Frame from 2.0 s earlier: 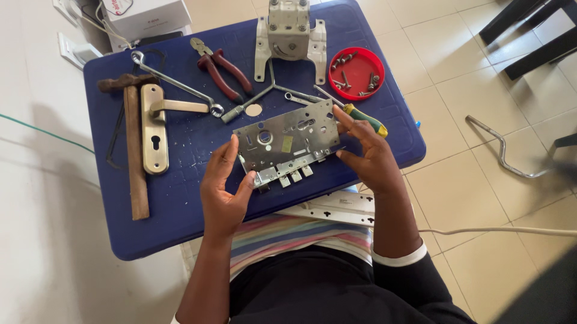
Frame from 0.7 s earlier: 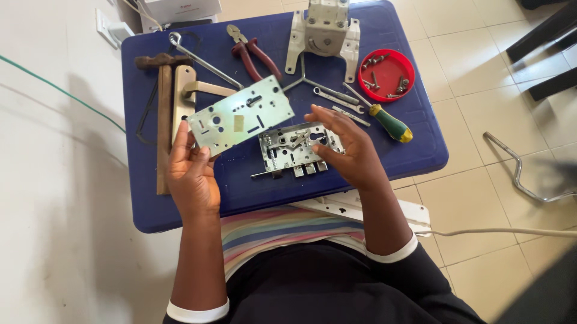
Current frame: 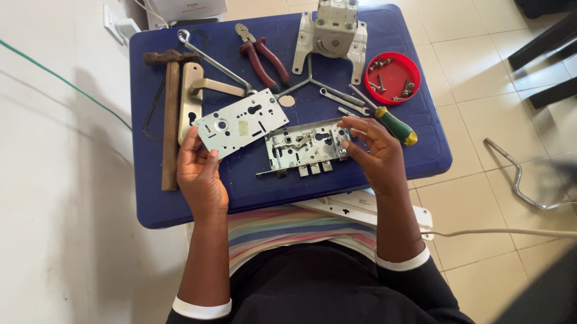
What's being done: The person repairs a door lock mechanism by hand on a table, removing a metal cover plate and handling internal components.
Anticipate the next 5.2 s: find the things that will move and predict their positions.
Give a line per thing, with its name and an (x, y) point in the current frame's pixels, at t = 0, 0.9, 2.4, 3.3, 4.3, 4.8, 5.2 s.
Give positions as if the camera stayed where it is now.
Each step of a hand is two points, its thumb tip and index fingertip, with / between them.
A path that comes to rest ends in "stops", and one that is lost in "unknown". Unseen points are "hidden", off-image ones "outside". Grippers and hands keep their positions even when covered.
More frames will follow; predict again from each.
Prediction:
perforated metal cover plate: (242, 124) (246, 120) (309, 149) (306, 151) (310, 144) stops
left hand: (219, 150)/(197, 127) (222, 153)/(199, 127) (279, 170)/(266, 142) (269, 165)/(263, 144) (276, 161)/(268, 136) (266, 159)/(267, 140) (270, 158)/(265, 136)
right hand: (342, 143)/(344, 121) (344, 144)/(345, 123) (362, 148)/(363, 126) (357, 155)/(358, 126) (366, 150)/(360, 125) stops

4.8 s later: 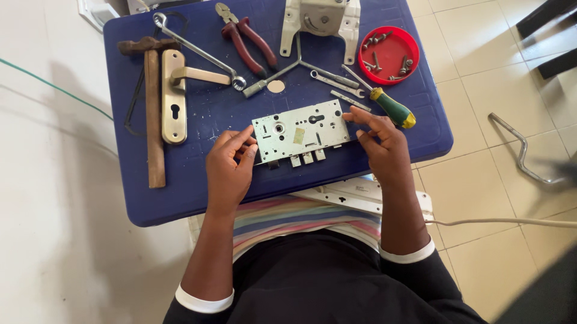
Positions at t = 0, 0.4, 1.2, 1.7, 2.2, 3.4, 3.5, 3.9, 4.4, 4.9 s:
perforated metal cover plate: (300, 131) (301, 131) (303, 131) (302, 133) (302, 134) (302, 133) (300, 132) (287, 111) (188, 87) (192, 89)
left hand: (255, 147)/(255, 126) (260, 145)/(253, 121) (265, 147)/(255, 117) (263, 148)/(255, 118) (262, 147)/(256, 119) (262, 143)/(256, 116) (262, 143)/(255, 116) (235, 120)/(228, 100) (156, 124)/(137, 114) (167, 124)/(149, 116)
right hand: (358, 134)/(353, 107) (358, 135)/(352, 109) (354, 133)/(351, 110) (350, 129)/(347, 110) (341, 139)/(344, 109) (341, 140)/(343, 114) (340, 140)/(342, 114) (342, 128)/(350, 89) (405, 115)/(403, 88) (427, 119)/(412, 85)

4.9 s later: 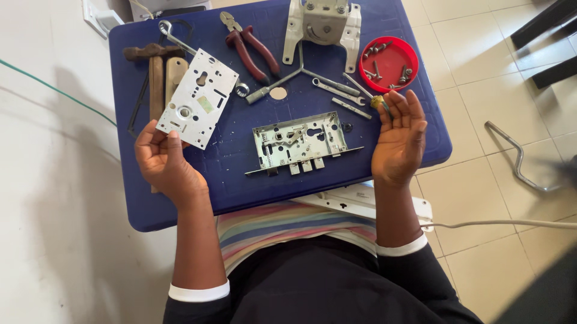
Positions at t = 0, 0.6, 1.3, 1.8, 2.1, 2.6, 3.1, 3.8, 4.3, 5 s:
left hand: (173, 132)/(156, 124) (194, 133)/(177, 120) (251, 144)/(245, 129) (258, 148)/(244, 118) (258, 147)/(250, 121) (257, 147)/(251, 122) (258, 148)/(253, 123) (243, 136)/(246, 120) (245, 138)/(247, 120) (246, 140)/(250, 124)
right hand: (425, 125)/(410, 93) (416, 121)/(403, 94) (315, 137)/(318, 119) (277, 144)/(276, 131) (277, 143)/(276, 132) (276, 144)/(276, 131) (324, 120)/(324, 111) (345, 119)/(344, 110) (337, 120)/(334, 114) (341, 126)/(344, 110)

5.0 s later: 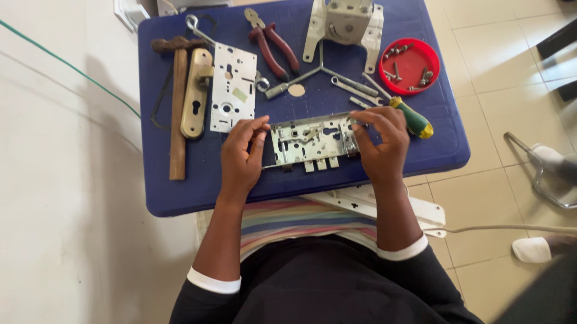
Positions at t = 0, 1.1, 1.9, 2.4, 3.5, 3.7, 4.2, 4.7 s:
left hand: (262, 133)/(267, 118) (265, 134)/(262, 115) (206, 151)/(206, 116) (164, 120)/(156, 107) (102, 140)/(127, 101) (134, 137)/(154, 100) (263, 131)/(261, 96) (259, 122)/(268, 94)
right hand: (357, 122)/(362, 107) (327, 136)/(325, 120) (331, 110)/(334, 102) (232, 81)/(226, 66) (184, 37)/(169, 16) (215, 14)/outside (361, 105)/(360, 81) (358, 138)/(373, 90)

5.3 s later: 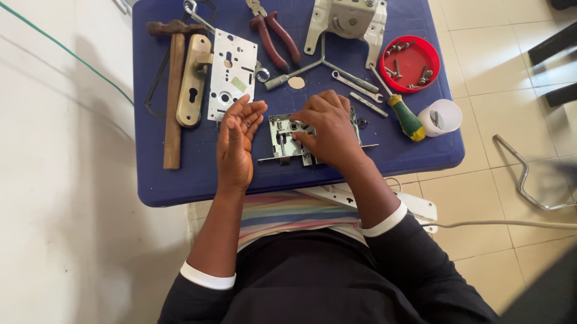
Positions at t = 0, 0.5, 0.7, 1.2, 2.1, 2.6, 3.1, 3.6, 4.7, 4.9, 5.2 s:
left hand: (229, 120)/(248, 97) (226, 120)/(246, 96) (256, 130)/(268, 97) (274, 131)/(274, 100) (260, 125)/(276, 126) (270, 120)/(282, 129) (232, 135)/(238, 97) (202, 141)/(212, 94) (216, 133)/(227, 98) (251, 122)/(242, 101) (282, 134)/(277, 113)
right hand: (294, 138)/(292, 119) (341, 129)/(343, 115) (337, 133)/(336, 120) (345, 131)/(343, 119) (299, 136)/(295, 130) (297, 135)/(292, 132) (322, 110)/(323, 84) (356, 122)/(364, 92) (351, 155)/(350, 128) (350, 155)/(349, 128) (345, 148)/(346, 122)

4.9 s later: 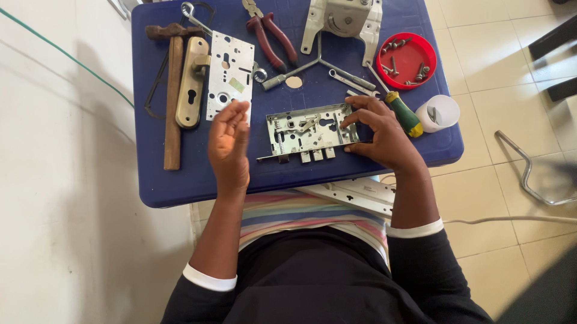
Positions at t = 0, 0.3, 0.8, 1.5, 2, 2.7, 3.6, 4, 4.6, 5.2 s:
left hand: (246, 123)/(237, 103) (278, 134)/(272, 114) (284, 138)/(277, 119) (274, 127)/(269, 118) (271, 121)/(266, 118) (274, 121)/(266, 117) (274, 121)/(265, 117) (274, 121)/(265, 118) (274, 122)/(265, 119) (275, 125)/(266, 120)
right hand: (346, 154)/(344, 127) (341, 148)/(341, 122) (332, 141)/(333, 119) (322, 136)/(324, 122) (315, 139)/(318, 126) (283, 159)/(288, 118) (290, 128)/(290, 119) (290, 126)/(291, 119) (288, 129)/(288, 121) (290, 133)/(286, 120)

